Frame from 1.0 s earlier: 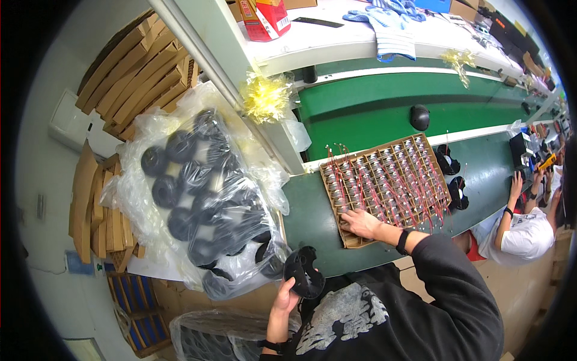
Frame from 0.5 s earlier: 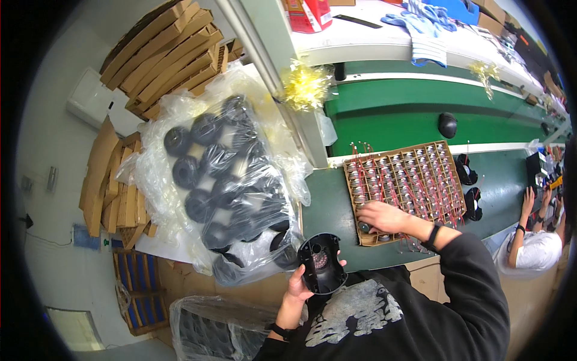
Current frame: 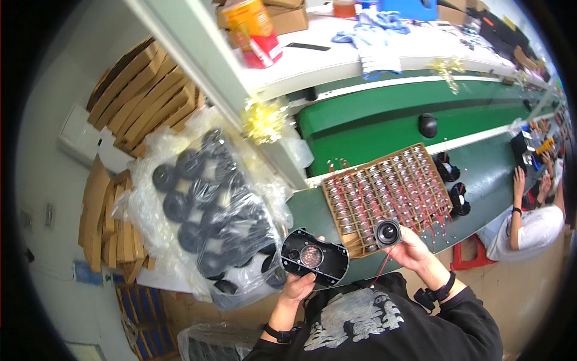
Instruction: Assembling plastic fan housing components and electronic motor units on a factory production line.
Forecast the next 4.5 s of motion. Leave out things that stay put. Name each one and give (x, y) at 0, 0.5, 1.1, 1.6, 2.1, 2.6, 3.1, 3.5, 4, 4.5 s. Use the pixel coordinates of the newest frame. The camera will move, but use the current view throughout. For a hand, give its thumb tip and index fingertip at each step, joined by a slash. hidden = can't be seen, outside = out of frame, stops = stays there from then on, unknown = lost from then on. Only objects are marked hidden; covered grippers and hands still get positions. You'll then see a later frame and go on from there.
black plastic housing: (315, 258) (364, 252) (350, 259) (333, 236) (346, 251) (350, 256) (353, 255) (372, 260) (450, 217) (468, 188)
round motor unit with red wire: (388, 233) (392, 210) (398, 219) (375, 237) (352, 253) (351, 255) (358, 256) (369, 261) (448, 216) (469, 188)
left hand: (317, 276)/(310, 239) (357, 294)/(357, 241) (330, 243)/(364, 245) (316, 241)/(324, 223) (323, 252)/(345, 242) (322, 252)/(348, 243) (329, 249)/(351, 243) (351, 250)/(370, 250) (367, 240)/(382, 247) (337, 253)/(356, 253)
right hand: (401, 229)/(383, 224) (409, 210)/(394, 201) (409, 221)/(395, 204) (401, 250)/(403, 239) (358, 267)/(349, 245) (353, 273)/(352, 248) (359, 271)/(361, 248) (394, 242)/(397, 234) (469, 219)/(466, 222) (477, 198)/(473, 202)

